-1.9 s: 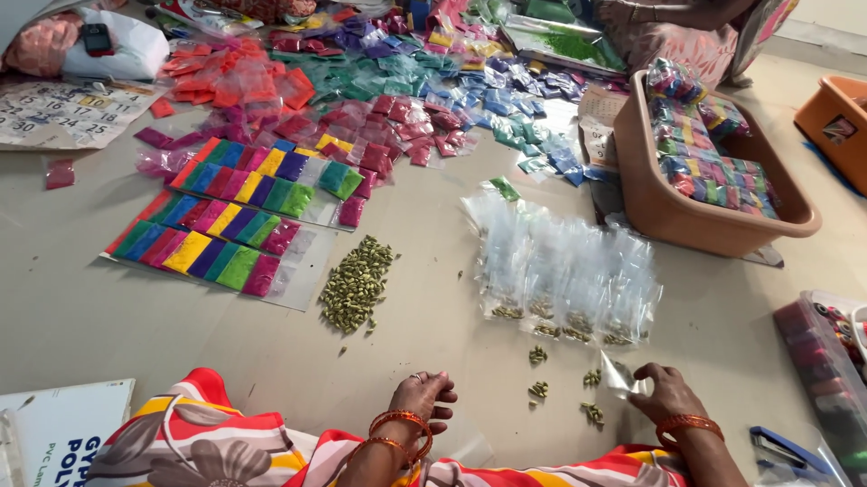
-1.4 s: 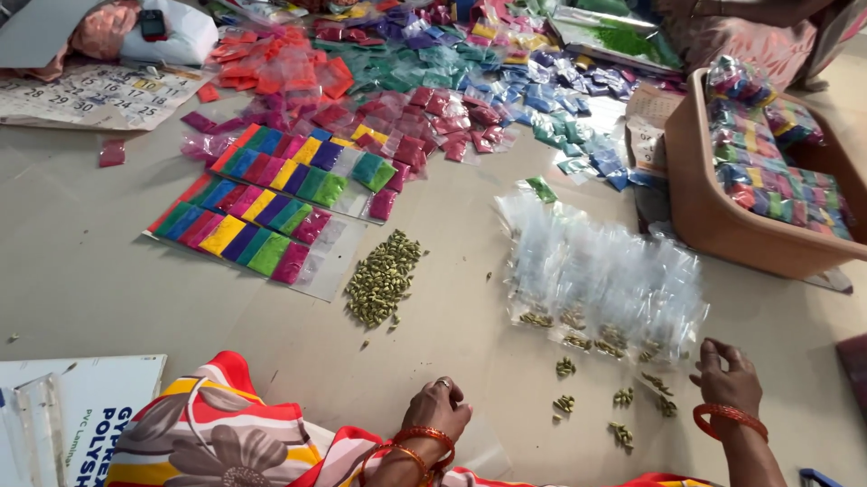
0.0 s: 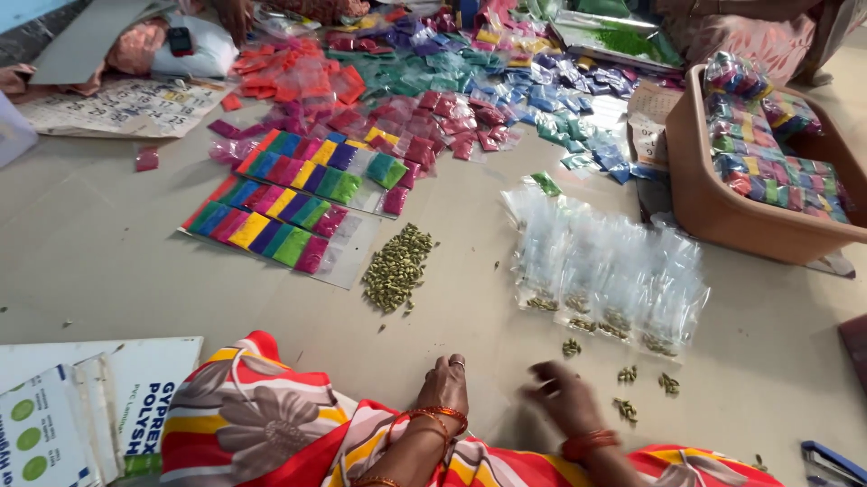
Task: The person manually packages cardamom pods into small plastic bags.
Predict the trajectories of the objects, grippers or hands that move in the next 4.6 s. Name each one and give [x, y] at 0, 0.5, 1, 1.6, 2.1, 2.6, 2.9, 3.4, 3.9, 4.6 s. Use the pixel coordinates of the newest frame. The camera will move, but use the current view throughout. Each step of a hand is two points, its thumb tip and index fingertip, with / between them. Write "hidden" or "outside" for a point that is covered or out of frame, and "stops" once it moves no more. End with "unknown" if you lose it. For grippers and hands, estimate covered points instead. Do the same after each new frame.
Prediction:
small clear plastic bag: hidden [480, 378] [490, 388] [481, 372] [467, 373] [462, 368] [463, 368] [461, 371] [458, 379] [461, 387]
small portion of cardamom pods: [565, 382] [565, 382] [565, 382] [565, 382] [565, 382] [563, 384] [563, 387] [595, 392] [536, 389] [516, 376]
left hand: [455, 388]/[456, 367] [478, 385]/[463, 370] [480, 368]/[472, 363] [457, 378]/[461, 378] [481, 355]/[463, 351] [445, 337]/[454, 358] [444, 337]/[456, 357] [442, 337]/[457, 357] [443, 348]/[460, 367] [448, 354]/[465, 375]
right hand: [532, 388]/[538, 366] [485, 395]/[488, 385] [508, 375]/[499, 377] [477, 403]/[475, 385] [461, 414]/[470, 375] [562, 405]/[556, 364] [551, 400]/[551, 393] [583, 387]/[581, 381] [526, 393]/[529, 387] [507, 380]/[511, 371]

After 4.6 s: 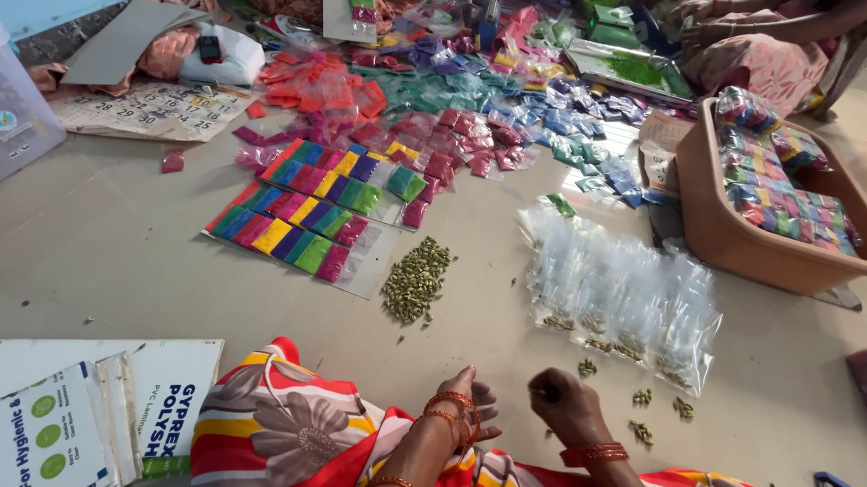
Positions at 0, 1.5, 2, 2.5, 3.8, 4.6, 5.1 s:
small clear plastic bag: [680, 365] [680, 365] [680, 365] [680, 365] [673, 395] [682, 383] [652, 347]
small clear plastic bag: [484, 402] [552, 327] [558, 314] stops
right hand: [532, 395]/[536, 386] [571, 317]/[562, 319] [466, 386]/[466, 365] [429, 433]/[424, 419] [686, 406]/[683, 418] [690, 368]/[710, 381] [687, 349]/[689, 348]

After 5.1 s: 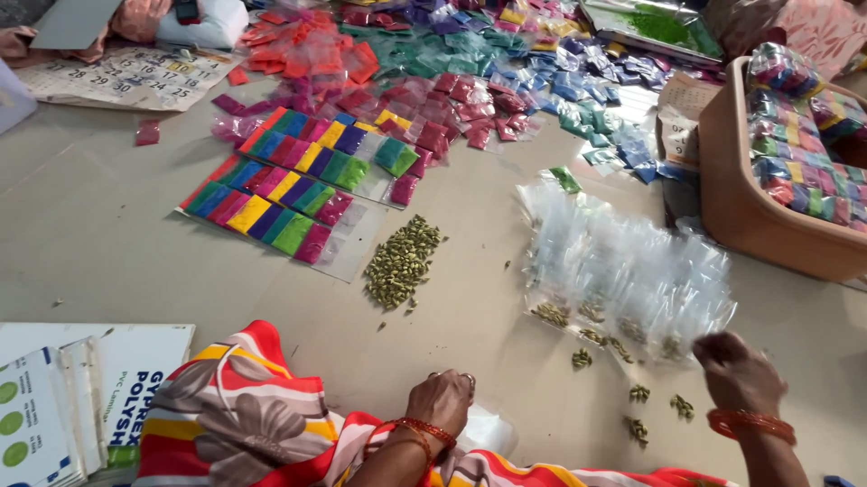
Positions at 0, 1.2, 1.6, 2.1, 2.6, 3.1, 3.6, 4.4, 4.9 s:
small clear plastic bag: [650, 346] [616, 370] hidden hidden hidden hidden hidden hidden hidden
left hand: [462, 394]/[464, 399] [484, 359]/[491, 351] [542, 303]/[545, 308] [540, 338]/[568, 329] [548, 328]/[575, 317] [569, 338]/[585, 310] [553, 317]/[562, 306] [534, 294]/[562, 281] [487, 406]/[472, 345]
right hand: [693, 347]/[695, 345] [644, 366]/[644, 377] [646, 349]/[642, 338] [603, 339]/[584, 318] [627, 333]/[607, 324] [654, 341]/[625, 325] [659, 330]/[643, 321] [622, 305]/[641, 275] [639, 324]/[648, 300]

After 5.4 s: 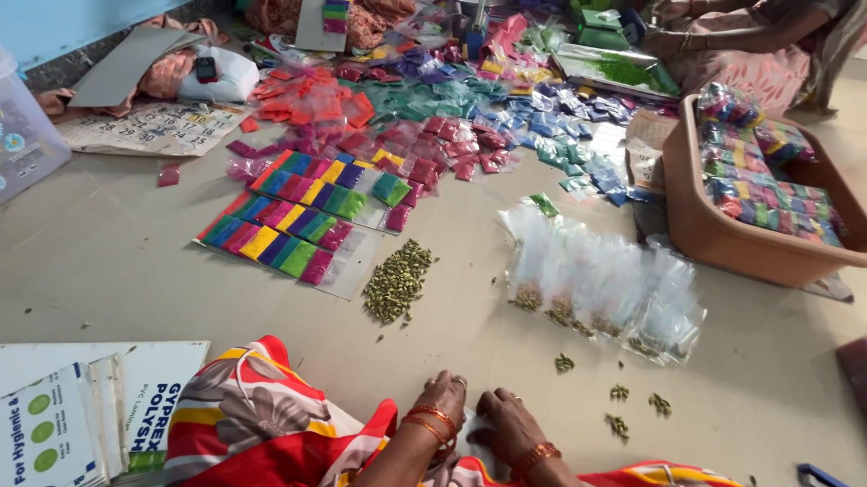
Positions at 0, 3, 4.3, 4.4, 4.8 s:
small clear plastic bag: [471, 427] hidden [461, 373] stops
small portion of cardamom pods: [564, 363] [564, 363] [554, 370] [557, 371] [589, 381]
left hand: [463, 419]/[457, 388] [468, 361]/[460, 345] [442, 349]/[455, 361] stops
right hand: [475, 429]/[482, 410] [476, 401]/[496, 346] [554, 377]/[549, 372] [556, 378]/[551, 373] [590, 362]/[589, 363]

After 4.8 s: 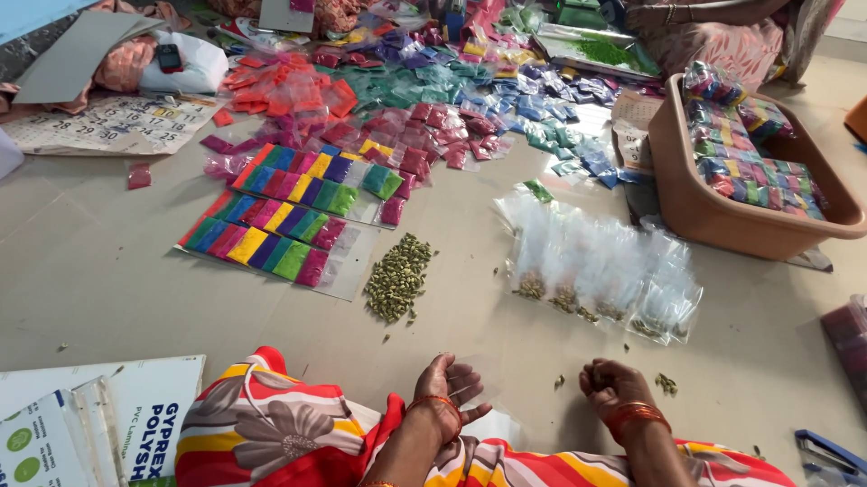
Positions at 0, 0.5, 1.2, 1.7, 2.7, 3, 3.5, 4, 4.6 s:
small clear plastic bag: [467, 380] [469, 386] [538, 330] hidden hidden hidden hidden hidden hidden
small clear plastic bag: hidden hidden hidden hidden [523, 390] [513, 387] [503, 384] [494, 381] [479, 372]
small portion of cardamom pods: [595, 379] [533, 362] hidden hidden hidden hidden hidden hidden hidden
left hand: [449, 358]/[464, 371] [449, 362]/[468, 376] [486, 392]/[475, 389] [467, 405]/[462, 387] [520, 392]/[512, 384] [505, 383]/[508, 379] [509, 401]/[505, 398] [484, 355]/[484, 358] [466, 343]/[473, 354]
right hand: [595, 360]/[594, 361] [521, 374]/[520, 368] [545, 323]/[536, 320] [567, 273]/[566, 261] [530, 386]/[530, 384] [519, 388]/[538, 386] [516, 433]/[510, 413] [520, 397]/[507, 373] [646, 370]/[627, 351]

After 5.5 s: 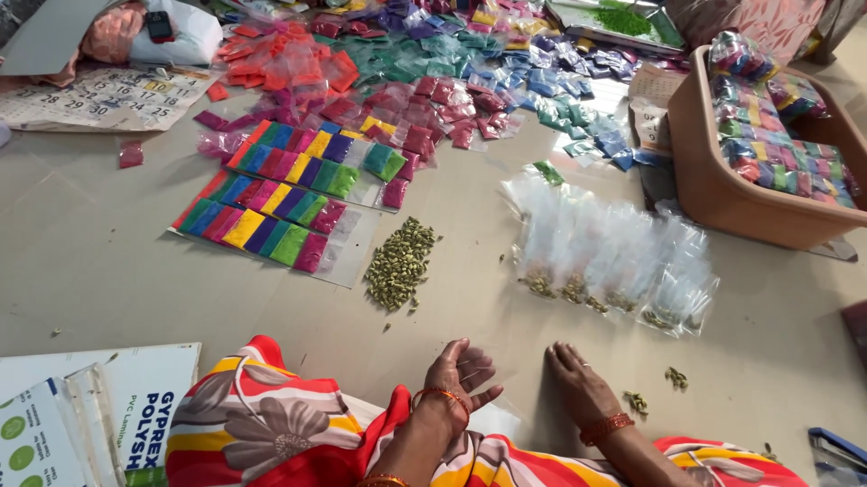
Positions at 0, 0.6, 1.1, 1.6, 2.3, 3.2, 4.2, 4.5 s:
small clear plastic bag: [477, 369] [476, 371] [482, 375] [486, 378] [542, 313] hidden hidden hidden
small portion of cardamom pods: [558, 358] [614, 365] [572, 363] [521, 346] hidden hidden hidden hidden
small portion of cardamom pods: [635, 402] [635, 402] [635, 402] [635, 402] hidden [608, 381] [603, 372] [603, 372]
left hand: [461, 342]/[474, 354] [463, 343]/[473, 356] [460, 344]/[476, 359] [466, 346]/[487, 362] [497, 408]/[468, 375] [490, 408]/[484, 396] [525, 393]/[521, 389] [521, 395]/[517, 392]
right hand: [570, 374]/[553, 345] [615, 352]/[610, 345] [561, 366]/[561, 363] [516, 356]/[515, 346] [560, 300]/[555, 299] [598, 391]/[615, 379] [526, 405]/[546, 402] [534, 401]/[541, 398]

